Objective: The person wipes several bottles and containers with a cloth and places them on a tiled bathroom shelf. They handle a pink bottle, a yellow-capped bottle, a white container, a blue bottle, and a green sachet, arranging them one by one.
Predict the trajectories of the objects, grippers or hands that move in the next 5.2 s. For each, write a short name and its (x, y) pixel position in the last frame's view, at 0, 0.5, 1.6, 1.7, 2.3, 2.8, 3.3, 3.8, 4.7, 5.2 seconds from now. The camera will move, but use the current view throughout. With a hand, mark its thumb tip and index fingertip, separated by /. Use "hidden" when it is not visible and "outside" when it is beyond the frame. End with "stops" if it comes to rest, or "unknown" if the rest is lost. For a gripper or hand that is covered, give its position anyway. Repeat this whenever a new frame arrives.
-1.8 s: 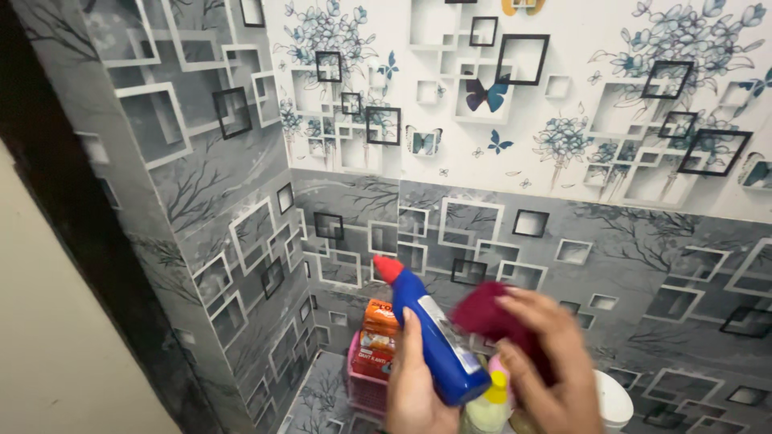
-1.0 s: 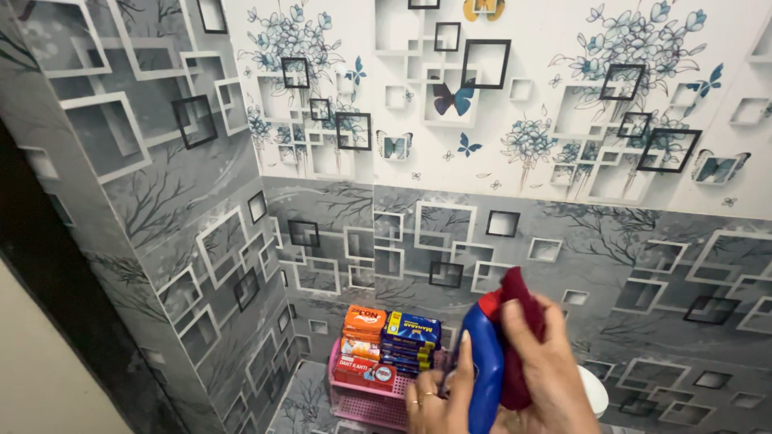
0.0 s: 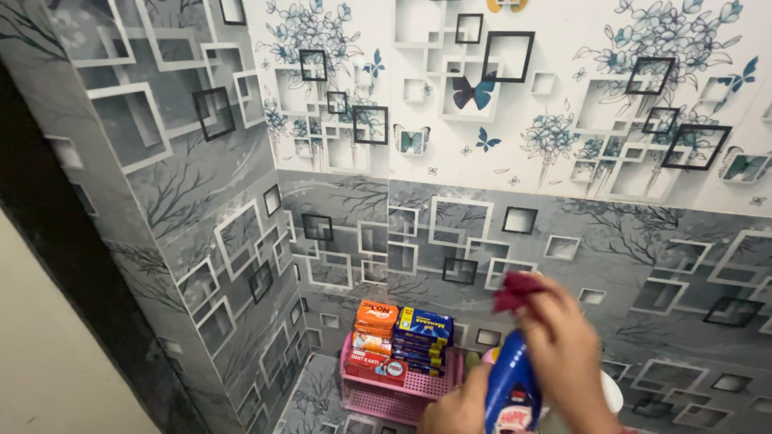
blue Harpic bottle with red cap: (514, 386) (489, 355) (560, 364) (544, 390) outside (505, 429) outside outside outside (513, 433)
maroon cloth: (519, 293) (439, 343) (421, 362) (427, 368) (448, 393) (449, 386) (504, 373) (480, 382) (608, 392) outside
left hand: (499, 403)/(486, 355) (500, 392)/(491, 355) (432, 372)/(425, 348) (438, 379)/(435, 354) (454, 402)/(456, 382) (454, 395)/(457, 374) (507, 383)/(512, 358) (482, 392)/(490, 371) (570, 341)/(591, 354) outside
right hand: (528, 313)/(525, 296) (504, 327)/(477, 333) (566, 344)/(585, 322) (553, 366)/(569, 345) (512, 417)/(514, 404) (520, 422)/(526, 391) (541, 374)/(538, 356) (513, 424)/(512, 413) (594, 402)/(564, 351) outside

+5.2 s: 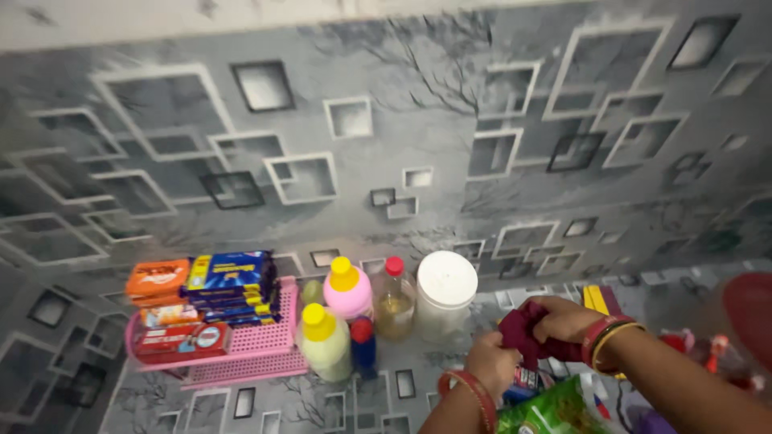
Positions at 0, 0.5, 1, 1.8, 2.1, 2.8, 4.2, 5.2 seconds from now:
blue Harpic bottle with red cap: (525, 386) (510, 364) (484, 351) (501, 219) (490, 267) (447, 250) (387, 290) (383, 349)
maroon cloth: (531, 334) (550, 355) (558, 338) (471, 296) (473, 242) (454, 239) (472, 257) (403, 337)
left hand: (525, 343)/(517, 333) (534, 388)/(540, 384) (492, 402)/(465, 371) (435, 247)/(498, 252) (439, 257)/(483, 247) (440, 276)/(435, 248) (417, 346)/(366, 284) (314, 350)/(304, 299)
right hand: (536, 340)/(514, 326) (561, 357)/(539, 337) (563, 340)/(547, 316) (468, 335)/(467, 291) (494, 244)/(505, 215) (441, 270)/(464, 217) (433, 277)/(430, 227) (399, 337)/(377, 302)

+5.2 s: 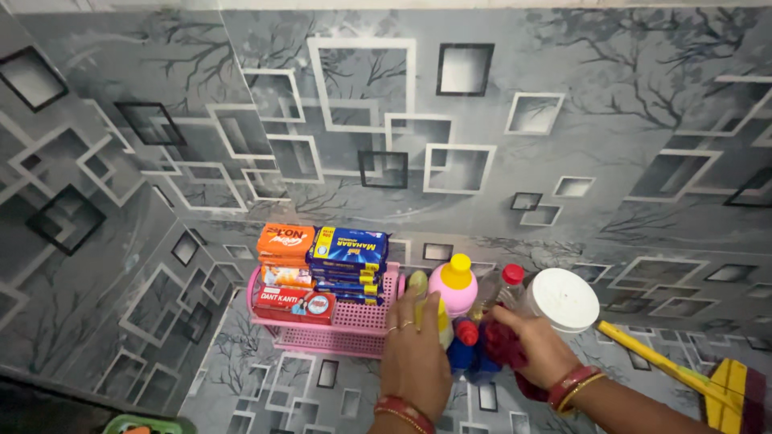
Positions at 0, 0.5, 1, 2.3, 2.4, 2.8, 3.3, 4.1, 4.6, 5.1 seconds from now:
maroon cloth: (509, 352) (508, 358) (513, 361) (501, 345) (503, 345) (507, 344) (509, 355) (606, 334) (705, 358) outside
left hand: (432, 344)/(431, 292) (435, 340)/(430, 291) (436, 352)/(430, 290) (436, 357)/(428, 292) (435, 353)/(428, 291) (438, 348)/(428, 292) (476, 338)/(476, 302) (556, 320)/(546, 307) (666, 303)/(731, 327) outside/(662, 431)
right hand: (504, 352)/(485, 310) (502, 359)/(490, 318) (499, 367)/(495, 316) (488, 349)/(501, 310) (490, 349)/(502, 312) (503, 338)/(508, 316) (505, 346)/(507, 326) (592, 283)/(577, 289) (698, 321)/(679, 316) (705, 408)/(697, 389)

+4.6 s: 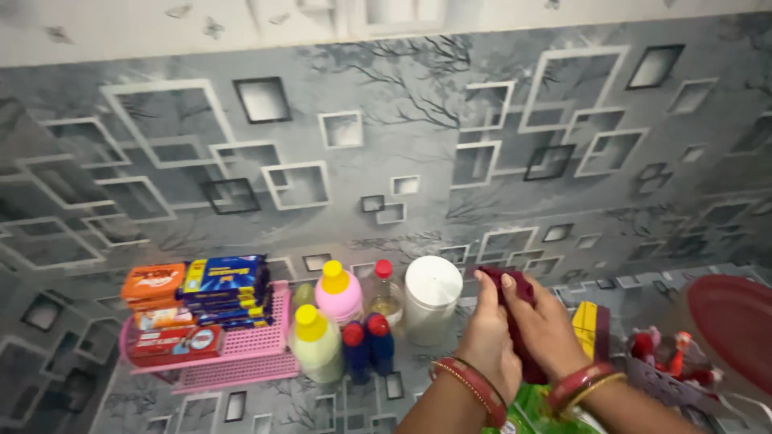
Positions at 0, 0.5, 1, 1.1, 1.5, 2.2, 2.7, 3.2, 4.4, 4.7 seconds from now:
maroon cloth: (516, 316) (582, 374) (556, 379) (551, 371) (546, 363) (460, 289) (249, 402) outside (180, 431) outside
green 313 detergent sachet: (531, 414) (531, 414) (540, 426) (535, 431) (495, 433) outside outside outside stops
left hand: (478, 278)/(529, 286) (532, 386)/(528, 385) outside/(498, 422) outside/(495, 422) (482, 407)/(480, 392) (335, 394)/(329, 389) outside outside outside outside
right hand: (507, 286)/(503, 285) (559, 356)/(553, 341) (532, 362)/(524, 353) (529, 357)/(522, 347) (519, 345)/(511, 336) (422, 285)/(403, 267) (200, 389)/(193, 372) (168, 403)/(189, 394) outside/(178, 433) outside

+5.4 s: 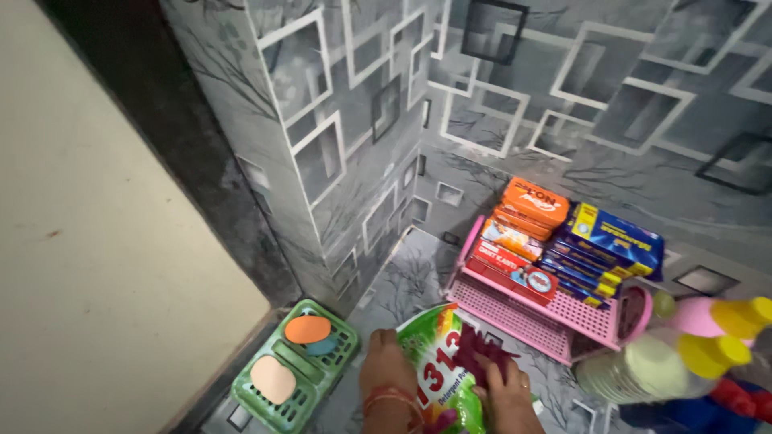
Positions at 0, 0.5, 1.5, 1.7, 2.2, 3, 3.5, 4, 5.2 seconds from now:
maroon cloth: (480, 353) (482, 353) (538, 349) (494, 328) (431, 254) (440, 253) (443, 246) (491, 278) hidden
green 313 detergent sachet: (439, 368) (439, 365) (453, 319) (428, 308) (386, 257) (413, 234) (421, 240) (415, 234) (411, 231)
left hand: (398, 357)/(395, 338) (402, 338)/(396, 340) (450, 231)/(455, 231) (434, 222)/(434, 217) (369, 218)/(373, 215) (392, 214)/(398, 210) (397, 234)/(403, 228) (394, 241)/(395, 225) (395, 245)/(393, 226)
right hand: (473, 390)/(477, 351) (476, 391)/(479, 354) (510, 299)/(539, 236) (469, 271)/(493, 242) (421, 210)/(429, 207) (445, 202)/(441, 200) (445, 208)/(457, 202) (440, 275)/(447, 272) (451, 253)/(452, 250)

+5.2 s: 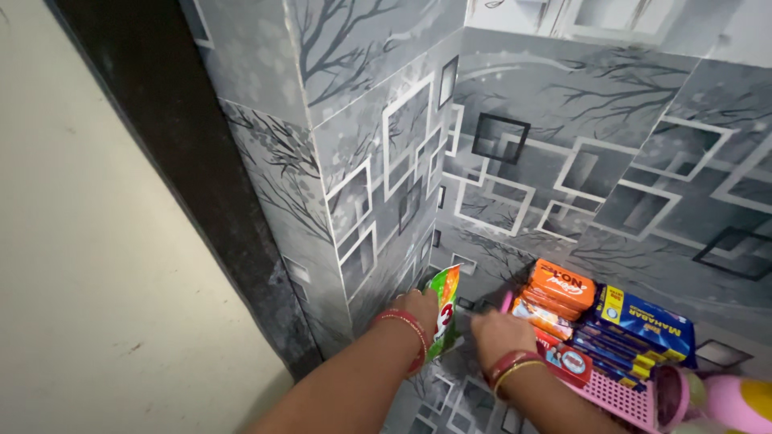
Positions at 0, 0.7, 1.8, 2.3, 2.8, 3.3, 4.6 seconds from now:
maroon cloth: hidden (452, 334) (452, 308) (451, 293) (476, 329) (464, 328) (649, 290)
green 313 detergent sachet: (442, 311) (443, 343) (455, 304) (459, 305) (453, 302) (444, 307) (479, 297)
left hand: (427, 325)/(423, 304) (425, 310)/(434, 298) (426, 301)/(429, 294) (428, 306)/(429, 300) (420, 308)/(424, 306) (427, 305)/(431, 299) (587, 186)/(651, 217)
right hand: (480, 330)/(479, 326) (460, 298)/(462, 298) (456, 280)/(467, 279) (464, 268)/(470, 263) (486, 288)/(489, 273) (472, 286)/(474, 286) (633, 249)/(597, 218)

